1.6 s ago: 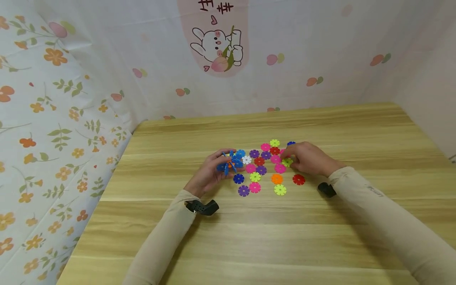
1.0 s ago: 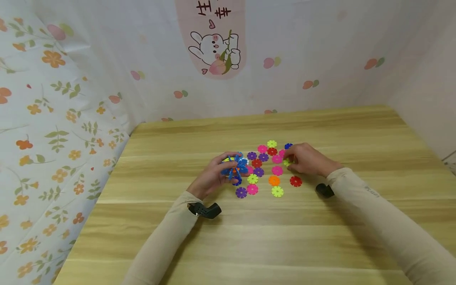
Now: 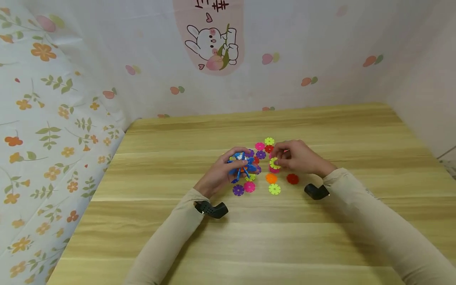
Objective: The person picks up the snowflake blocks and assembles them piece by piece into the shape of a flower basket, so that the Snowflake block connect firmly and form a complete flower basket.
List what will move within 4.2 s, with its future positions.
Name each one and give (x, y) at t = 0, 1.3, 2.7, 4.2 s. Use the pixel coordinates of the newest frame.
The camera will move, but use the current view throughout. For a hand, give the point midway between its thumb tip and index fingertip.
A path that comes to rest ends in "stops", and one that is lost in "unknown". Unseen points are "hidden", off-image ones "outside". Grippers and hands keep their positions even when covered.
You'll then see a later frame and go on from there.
yellow-green snowflake block: (274, 163) (259, 158) (245, 155) (246, 155)
pink snowflake block: (274, 170) hidden (276, 167) (259, 155)
right hand: (278, 162) (262, 158) (278, 167) (264, 153)

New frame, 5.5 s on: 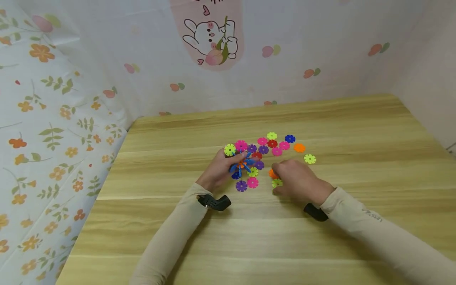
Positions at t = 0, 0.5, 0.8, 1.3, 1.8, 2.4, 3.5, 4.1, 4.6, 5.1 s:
yellow-green snowflake block: (229, 150) (232, 151) (232, 150) (234, 151) (240, 152) (242, 154) (236, 156) stops
pink snowflake block: (241, 146) (244, 147) (244, 147) (246, 147) (251, 150) (252, 151) (245, 152) (245, 152) (242, 148) (242, 148)
yellow-green snowflake block: (276, 184) (276, 184) (278, 183) (273, 167) (264, 153) (262, 158) (257, 155) (257, 153) (254, 148) (253, 147)
pink snowflake block: (285, 146) (285, 146) (285, 146) (285, 146) (285, 146) (285, 146) (285, 146) (282, 147) (269, 153) (265, 154)
left hand: (249, 152) (255, 155) (254, 155) (257, 156) (262, 157) (263, 158) (255, 159) (261, 159) (261, 157) (261, 155)
right hand: (280, 186) (279, 185) (282, 183) (276, 167) (267, 152) (265, 158) (292, 146) (285, 146) (271, 149) (269, 149)

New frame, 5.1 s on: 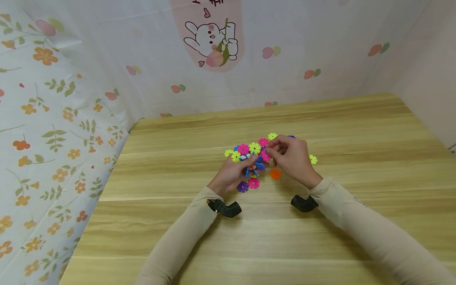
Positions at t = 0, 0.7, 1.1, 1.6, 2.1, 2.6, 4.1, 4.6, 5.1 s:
blue snowflake block assembly with orange center: (252, 166) (252, 167) (258, 166) (258, 172) (252, 169) (252, 168) (257, 163) (262, 167) (254, 166)
yellow-green snowflake block: (236, 157) (237, 158) (243, 166) (242, 176) (237, 173) (238, 174) (247, 172) (257, 180) (249, 179)
pink snowflake block: (243, 149) (243, 150) (246, 156) (241, 161) (234, 158) (235, 159) (240, 157) (247, 172) (239, 174)
yellow-green snowflake block: (254, 148) (255, 150) (256, 150) (249, 156) (242, 154) (241, 153) (245, 149) (247, 160) (239, 166)
pink snowflake block: (266, 155) (263, 159) (267, 154) (260, 155) (253, 151) (252, 150) (256, 146) (254, 152) (243, 152)
yellow-green snowflake block: (313, 160) (313, 160) (312, 159) (311, 158) (310, 158) (287, 158) (266, 150) (264, 151) (253, 149)
left hand: (262, 156) (261, 156) (257, 150) (257, 160) (253, 158) (257, 160) (261, 154) (257, 150) (254, 158)
right hand: (270, 150) (266, 155) (269, 151) (278, 151) (313, 160) (289, 159) (269, 153) (268, 149) (276, 138)

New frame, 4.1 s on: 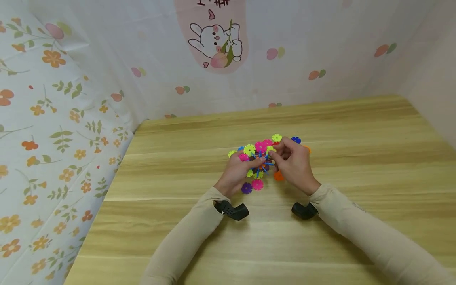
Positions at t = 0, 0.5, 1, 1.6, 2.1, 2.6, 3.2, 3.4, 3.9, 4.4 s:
yellow-green snowflake block: (251, 173) (262, 181) (253, 180) (250, 178) (251, 177) (254, 179) (252, 181) (253, 180) (257, 178) (259, 180)
pink snowflake block: (244, 158) (251, 173) (243, 176) (240, 173) (241, 172) (244, 174) (243, 176) (244, 175) (247, 175) (250, 177)
yellow-green snowflake block: (249, 150) (251, 161) (243, 167) hidden hidden (244, 166) (240, 161) stops
pink snowflake block: (260, 147) (259, 153) (247, 153) (242, 154) (244, 152) (245, 154) stops
yellow-green snowflake block: (271, 151) (269, 152) (258, 150) (253, 150) (255, 149) stops
pink snowflake block: (283, 154) (283, 154) (283, 154) (283, 154) (283, 154) (282, 152) (278, 149) (272, 148) (268, 149) (269, 152)
left hand: (266, 155) (261, 151) (259, 159) (255, 158) (256, 159) (258, 159) (261, 160) (262, 160) (263, 157) (266, 157)
right hand: (273, 154) (272, 150) (280, 139) (296, 135) (290, 148) (283, 151) (281, 147) (275, 146) (272, 149) (274, 154)

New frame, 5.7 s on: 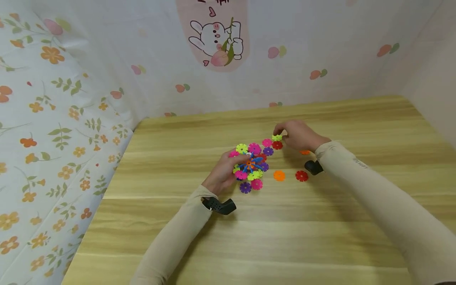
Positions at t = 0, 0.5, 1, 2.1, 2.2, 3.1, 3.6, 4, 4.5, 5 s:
blue snowflake block assembly with orange center: (250, 165) (250, 164) (250, 163) (252, 164) (252, 164) (244, 154) (243, 153) (241, 154) (246, 156) (251, 156)
yellow-green snowflake block: (254, 175) (255, 175) (256, 174) (258, 173) (258, 173) (252, 164) (252, 161) (253, 162) (258, 165) (263, 164)
pink snowflake block: (242, 175) (242, 176) (243, 174) (246, 174) (246, 174) (241, 167) (242, 166) (243, 168) (248, 170) (253, 170)
pink snowflake block: (234, 154) (235, 156) (235, 155) (236, 155) (236, 155) (228, 150) (226, 148) (229, 156) (233, 158) (238, 159)
yellow-green snowflake block: (242, 148) (242, 149) (242, 148) (243, 148) (243, 148) (233, 143) (231, 142) (230, 142) (234, 144) (237, 145)
pink snowflake block: (254, 149) (255, 149) (255, 147) (255, 146) (255, 146) (244, 139) (241, 137) (240, 139) (245, 141) (248, 139)
yellow-green snowflake block: (277, 138) (277, 143) (282, 141) (266, 151) (265, 151) (254, 144) (252, 142) (251, 142) (256, 144) (259, 143)
pink snowflake block: (256, 184) (256, 184) (256, 184) (256, 184) (256, 184) (256, 184) (257, 184) (266, 180) (271, 152) (269, 149)
left hand: (253, 157) (256, 159) (257, 158) (259, 155) (260, 155) (250, 147) (245, 146) (240, 142) (247, 144) (251, 146)
right hand: (282, 138) (280, 139) (284, 142) (269, 150) (269, 150) (263, 148) (259, 187) (267, 185) (271, 154) (271, 149)

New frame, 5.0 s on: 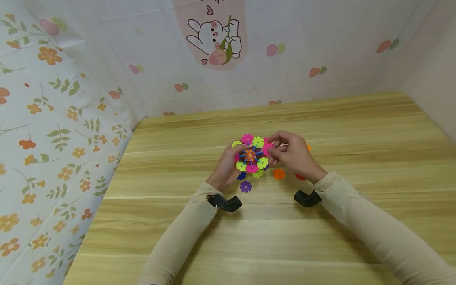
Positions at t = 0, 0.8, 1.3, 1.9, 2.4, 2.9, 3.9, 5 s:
blue snowflake block assembly with orange center: (250, 155) (252, 157) (252, 154) (248, 152) (254, 152) (254, 152) (267, 131) (235, 143)
left hand: (250, 145) (258, 148) (259, 146) (254, 143) (260, 144) (260, 144) (246, 139) (235, 134)
right hand: (270, 148) (272, 149) (273, 142) (277, 137) (270, 145) (271, 146) (284, 130) (289, 137)

